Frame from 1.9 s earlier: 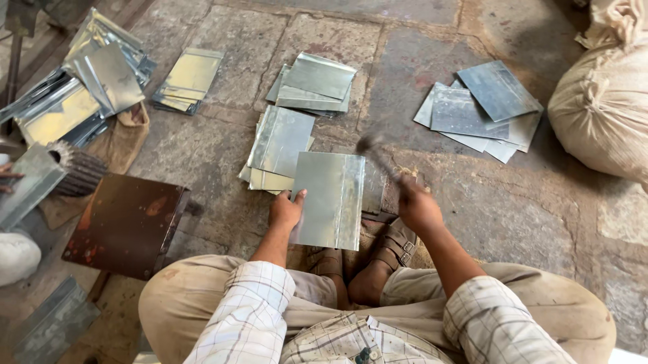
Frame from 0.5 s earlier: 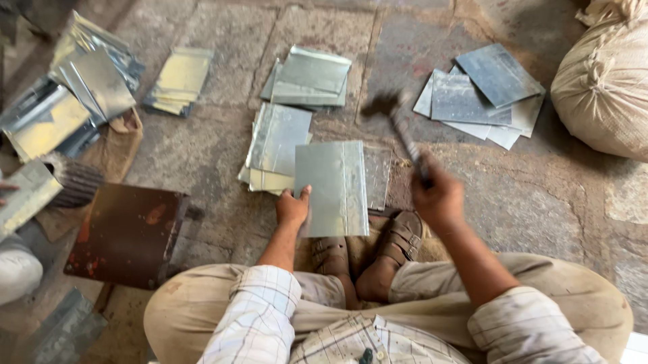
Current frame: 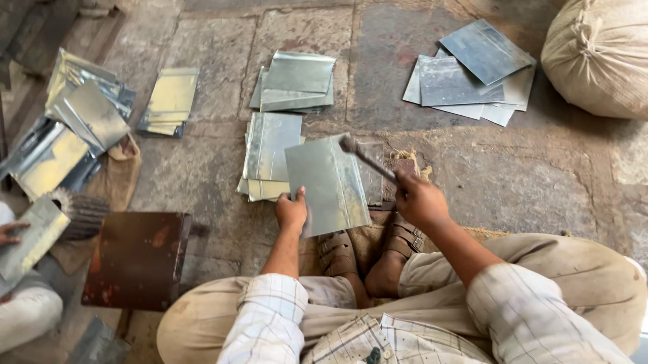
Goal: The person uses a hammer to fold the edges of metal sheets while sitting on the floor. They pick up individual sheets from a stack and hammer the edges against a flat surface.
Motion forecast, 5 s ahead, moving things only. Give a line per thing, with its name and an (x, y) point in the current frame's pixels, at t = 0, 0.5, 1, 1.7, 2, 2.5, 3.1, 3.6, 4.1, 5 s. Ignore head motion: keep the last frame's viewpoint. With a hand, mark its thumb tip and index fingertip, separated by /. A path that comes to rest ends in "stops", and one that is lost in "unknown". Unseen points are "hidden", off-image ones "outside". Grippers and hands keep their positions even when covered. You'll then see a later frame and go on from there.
hammer: (372, 162) (376, 175) (431, 160) (374, 169) (371, 190) (378, 188) (379, 194) (391, 212) (407, 221) (404, 221)
metal sheet with folded edge: (327, 186) (329, 184) (327, 182) (315, 178) (311, 176) (310, 107) (445, 70) stops
metal sheet with folded edge: (272, 146) (272, 146) (272, 146) (272, 146) (272, 146) (272, 146) (272, 146) (272, 146) (272, 146) (286, 136)
left hand: (303, 187)/(296, 196) (303, 188)/(297, 196) (299, 188)/(297, 195) (287, 189)/(286, 193) (283, 188)/(284, 193) (299, 151)/(302, 146) (274, 194)/(276, 198) (285, 205)/(286, 209) (267, 195)/(247, 191) (279, 188)/(260, 187)
right hand: (399, 190)/(396, 174) (401, 196)/(401, 187) (422, 188)/(425, 185) (399, 200)/(399, 182) (400, 208)/(395, 192) (399, 225)/(398, 208) (395, 233)/(401, 227) (395, 242)/(412, 247) (406, 239)/(424, 247) (403, 242)/(425, 250)

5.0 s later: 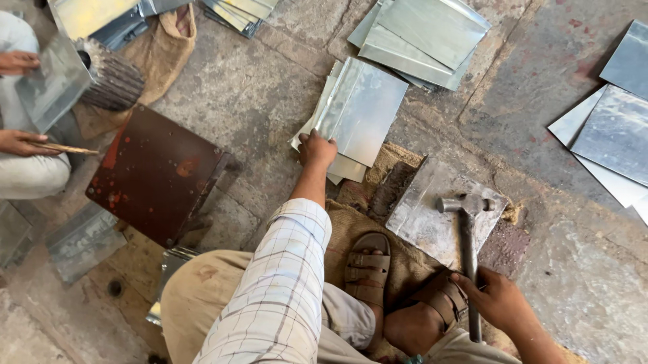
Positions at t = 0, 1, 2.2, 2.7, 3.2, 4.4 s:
hammer: (469, 249) (476, 246) (454, 293) hidden hidden outside
metal sheet with folded edge: (361, 111) (353, 106) outside (417, 345) (443, 304) (334, 235)
left hand: (334, 140)/(312, 130) (341, 145)/(313, 135) (359, 195)/(363, 175) (413, 217)/(394, 177) (411, 223)/(409, 218) (363, 176)/(338, 169)
right hand: (456, 276)/(477, 290) (457, 272)/(478, 286) (454, 317)/(480, 280) (498, 299)/(490, 297) (528, 256)/(514, 248) outside

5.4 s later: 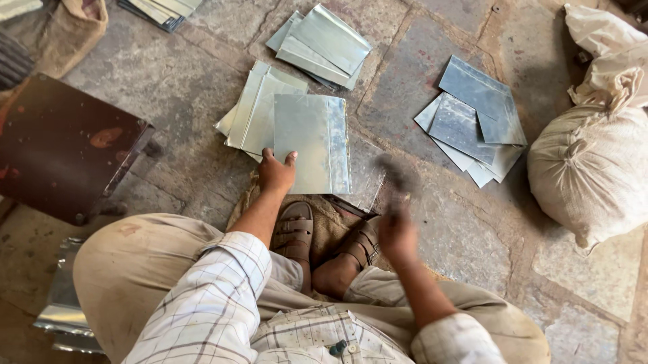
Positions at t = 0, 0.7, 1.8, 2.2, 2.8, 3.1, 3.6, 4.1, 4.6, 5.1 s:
hammer: (399, 194) (460, 193) (428, 206) (587, 231) (501, 184) (383, 201) (582, 224) (523, 194) (425, 171) (380, 189)
metal sheet with folded edge: (312, 144) (350, 179) (316, 147) (313, 146) (313, 143) (315, 143) (316, 144) (319, 147) stops
left hand: (295, 154)/(273, 153) (302, 148)/(309, 145) (306, 151)/(275, 142) (304, 148)/(274, 142) (304, 145)/(275, 137) (305, 145)/(275, 136) (306, 146)/(276, 136) stops
right hand: (395, 210)/(393, 205) (439, 205)/(444, 205) (387, 228)/(393, 227) (531, 236)/(526, 221) (458, 206)/(454, 209) (385, 218)/(392, 210) (515, 224)/(515, 211) (495, 224)/(490, 199) (428, 192)/(418, 200) (384, 204)/(384, 209)

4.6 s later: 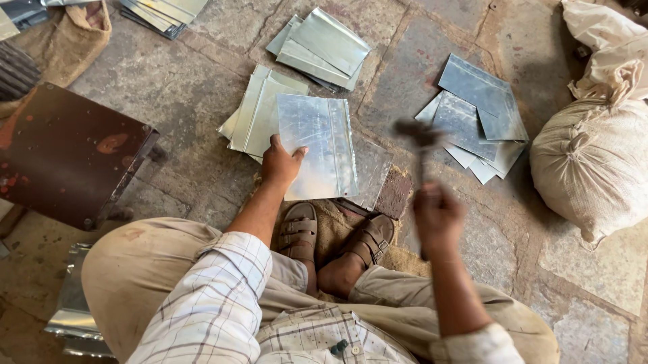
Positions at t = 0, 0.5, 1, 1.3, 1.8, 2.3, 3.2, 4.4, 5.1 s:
hammer: (421, 167) (378, 187) (431, 198) (482, 152) (392, 179) (402, 187) (411, 158) (389, 186) (399, 178)
metal sheet with folded edge: (316, 147) (317, 148) (318, 147) (318, 150) (321, 152) (322, 153) (325, 158) stops
right hand: (425, 187)/(415, 195) (383, 201)/(383, 207) (416, 210)/(410, 206) (475, 187)/(462, 193) (395, 199)/(397, 201) (403, 202)/(399, 213) (423, 189)/(421, 182) (391, 202)/(390, 203) (396, 198)/(404, 192)

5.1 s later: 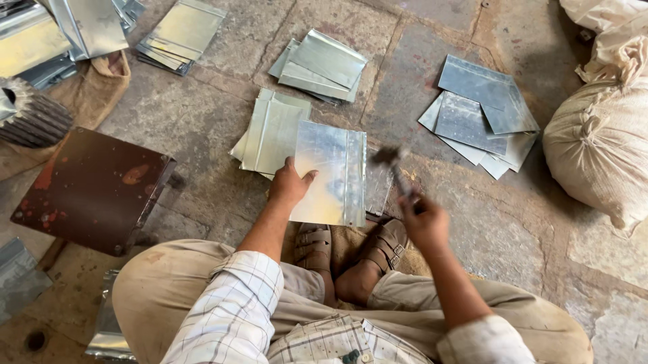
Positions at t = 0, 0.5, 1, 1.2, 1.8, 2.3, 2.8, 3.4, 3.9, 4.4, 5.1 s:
hammer: (400, 180) (407, 184) (603, 203) (391, 185) (470, 196) (569, 151) (421, 153) (385, 175) (431, 171) (561, 136) (536, 154)
metal sheet with folded edge: (329, 174) (330, 176) (329, 177) (329, 177) (331, 179) (328, 184) (324, 184) (321, 188) (322, 182) stops
left hand: (315, 170)/(292, 159) (317, 175)/(293, 163) (319, 175)/(295, 163) (318, 174)/(293, 162) (319, 178)/(295, 165) (317, 183)/(292, 167) (313, 182)/(287, 166) stops
right hand: (399, 200)/(407, 193) (411, 197)/(409, 199) (510, 207)/(499, 191) (402, 201)/(401, 201) (428, 197)/(424, 189) (520, 197)/(513, 171) (428, 183)/(431, 175) (388, 198)/(397, 192) (420, 188)/(419, 191) (501, 182)/(496, 161) (472, 183)/(474, 163)

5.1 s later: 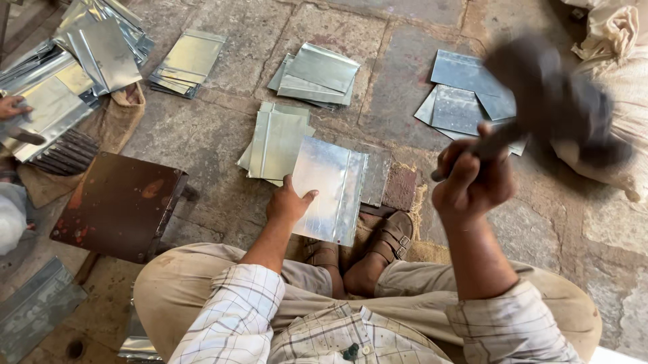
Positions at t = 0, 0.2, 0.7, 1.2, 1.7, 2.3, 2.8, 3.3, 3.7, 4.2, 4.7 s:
hammer: (516, 129) (389, 173) (484, 116) (428, 117) (385, 153) (402, 143) (402, 144) (412, 147) (398, 159) (388, 165) (401, 163)
right hand: (459, 166)/(460, 147) (398, 181)/(399, 181) (450, 153)/(450, 143) (420, 158)/(424, 148) (392, 178)/(399, 169) (404, 174)/(411, 164) (405, 178)/(411, 170) (410, 179)/(417, 170) (402, 183)/(412, 177) (395, 188)/(403, 183) (404, 189)/(410, 184)

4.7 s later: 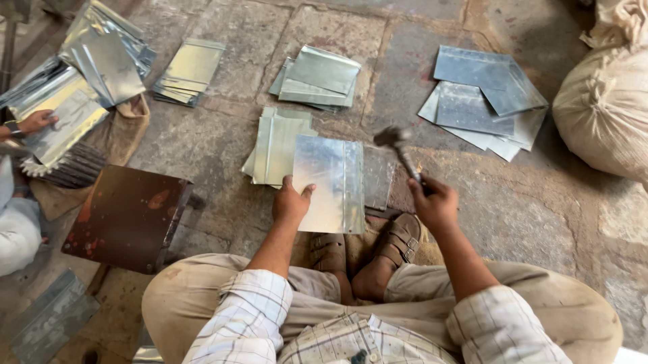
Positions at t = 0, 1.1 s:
hammer: (407, 162) (381, 184)
right hand: (411, 187)/(418, 182) (398, 195)/(401, 192)

